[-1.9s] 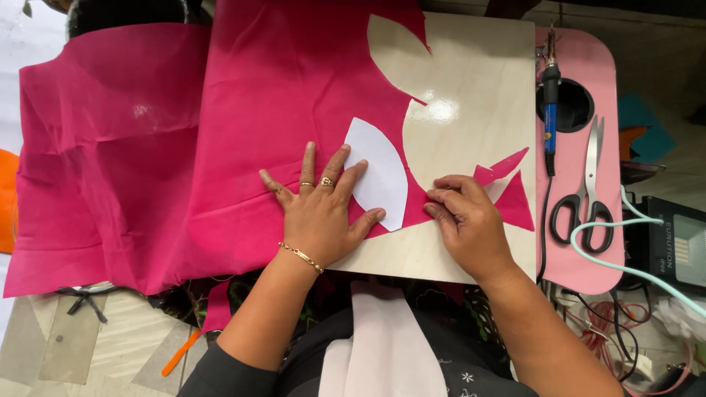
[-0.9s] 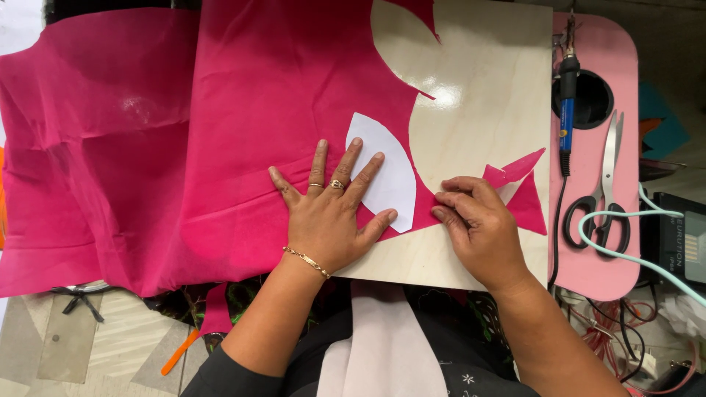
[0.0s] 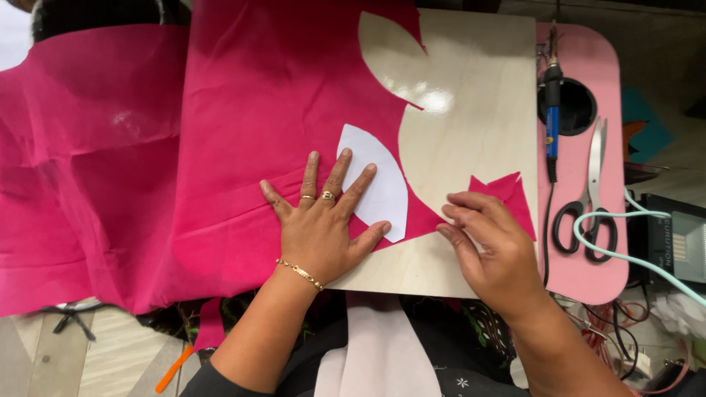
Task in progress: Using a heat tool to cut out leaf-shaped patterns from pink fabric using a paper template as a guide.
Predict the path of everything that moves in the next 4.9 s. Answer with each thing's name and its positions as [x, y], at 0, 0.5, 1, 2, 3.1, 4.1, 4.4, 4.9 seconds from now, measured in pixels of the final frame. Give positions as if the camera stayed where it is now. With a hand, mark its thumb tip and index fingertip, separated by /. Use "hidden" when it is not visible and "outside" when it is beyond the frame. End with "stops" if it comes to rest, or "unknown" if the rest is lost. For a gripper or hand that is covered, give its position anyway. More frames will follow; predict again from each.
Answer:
blue and black soldering iron: [553, 94] [553, 95] [560, 90] [510, 189] [464, 174] [459, 169] [433, 163] [424, 156]
left hand: [387, 228]/[373, 166] [386, 230]/[372, 169] [386, 228]/[371, 169] [383, 205]/[359, 147] [380, 201]/[356, 139] stops
right hand: [443, 229]/[444, 210] [547, 132]/[569, 119] [567, 126]/[564, 114] [520, 246]/[531, 198] [488, 199]/[484, 175] [480, 190]/[474, 169] [457, 185]/[446, 166] [447, 177]/[435, 162]

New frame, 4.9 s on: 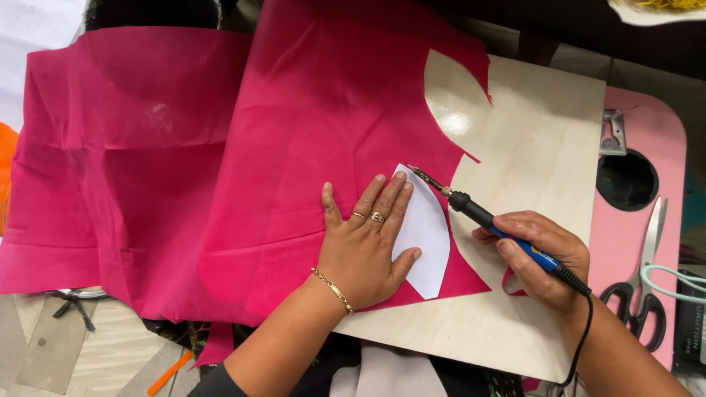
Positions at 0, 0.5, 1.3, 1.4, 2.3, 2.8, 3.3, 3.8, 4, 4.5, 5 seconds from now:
blue and black soldering iron: [485, 219] [481, 218] [481, 217] [480, 217] [480, 216] [482, 217] [486, 220] [492, 225] [493, 226] [496, 230] [499, 239]
left hand: [419, 250]/[408, 185] [419, 251]/[408, 185] [418, 250]/[408, 184] [419, 251]/[409, 185] [421, 252]/[409, 186] [423, 253]/[408, 186] [426, 252]/[410, 184] [428, 249]/[412, 182] [433, 257]/[412, 182] stops
right hand: [504, 243]/[494, 225] [498, 242]/[489, 222] [499, 241]/[488, 221] [498, 241]/[487, 221] [499, 240]/[487, 219] [500, 240]/[488, 220] [505, 245]/[490, 222] [509, 251]/[496, 228] [510, 253]/[496, 230] [513, 257]/[501, 234] [515, 266]/[503, 242]

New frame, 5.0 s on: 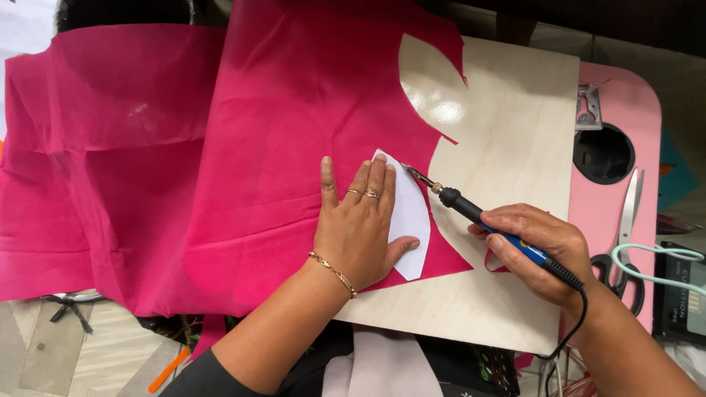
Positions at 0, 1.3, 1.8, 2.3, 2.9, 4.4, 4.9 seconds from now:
blue and black soldering iron: [475, 215] [483, 235] [484, 244] [485, 251] [485, 263] [483, 291] [482, 298]
left hand: [418, 242]/[391, 166] [419, 240]/[400, 171] [418, 240]/[406, 174] [419, 241]/[413, 184] [420, 242]/[414, 186] [417, 240]/[420, 200] [417, 241]/[421, 203]
right hand: [491, 241]/[479, 218] [496, 260]/[489, 241] [497, 270]/[491, 251] [497, 280]/[495, 261] [495, 292]/[495, 272] [488, 318]/[488, 300] [487, 326]/[486, 308]

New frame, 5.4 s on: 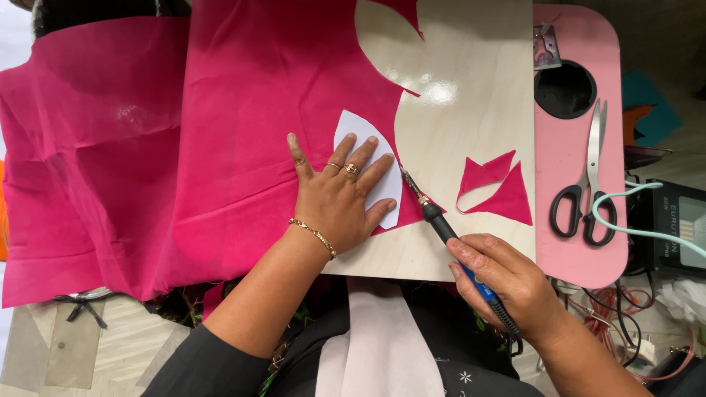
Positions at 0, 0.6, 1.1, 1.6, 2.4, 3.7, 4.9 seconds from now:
blue and black soldering iron: [448, 236] [446, 242] [443, 248] [439, 258] [433, 269] [422, 285] [417, 303]
left hand: [395, 201]/[389, 158] [395, 202]/[392, 173] [394, 202]/[393, 171] [391, 209]/[392, 171] [391, 213]/[393, 177] stops
right hand: [455, 263]/[451, 244] [453, 267]/[450, 249] [449, 274]/[444, 255] [441, 286]/[439, 266] [434, 296]/[433, 275] [423, 311]/[419, 290] [415, 331]/[412, 309]

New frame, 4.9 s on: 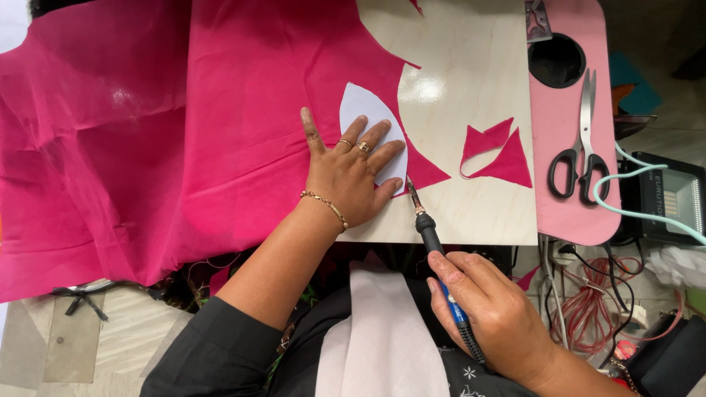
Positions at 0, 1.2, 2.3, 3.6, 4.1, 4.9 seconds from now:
blue and black soldering iron: [435, 251] [433, 265] [430, 277] [470, 97] [499, 75] [425, 27]
triangular pink fabric scrap: hidden [422, 170] [422, 170] [422, 172] [447, 150] [439, 145]
left hand: [402, 180]/[399, 144] [401, 179]/[400, 143] [402, 179]/[399, 142] [398, 184]/[397, 150] [398, 184]/[397, 150] [402, 172]/[380, 122]
right hand: [433, 278]/[430, 256] [431, 294]/[428, 272] [429, 307]/[425, 284] [425, 154]/[456, 114] [449, 135]/[483, 94] [392, 93]/[410, 47]

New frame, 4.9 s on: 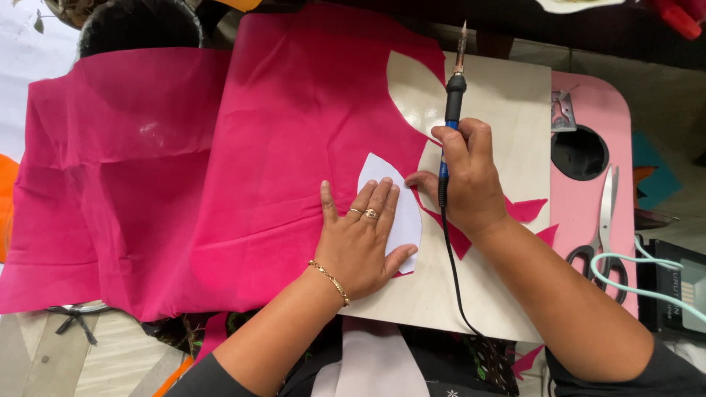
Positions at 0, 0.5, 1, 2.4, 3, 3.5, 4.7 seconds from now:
blue and black soldering iron: [452, 116] [451, 118] [487, 236] [451, 237] [449, 238] [455, 247] [462, 271]
white leaf-shaped paper template: [392, 214] [392, 214] [388, 245] [386, 253] stops
left hand: [414, 250]/[398, 194] [406, 241]/[397, 187] [399, 275]/[399, 218] [397, 269]/[387, 211] stops
right hand: [412, 170]/[436, 133] [409, 171]/[435, 132] [488, 267]/[490, 248] [465, 258]/[461, 238] [461, 258]/[457, 240] [469, 269]/[465, 249] [475, 295]/[472, 275]

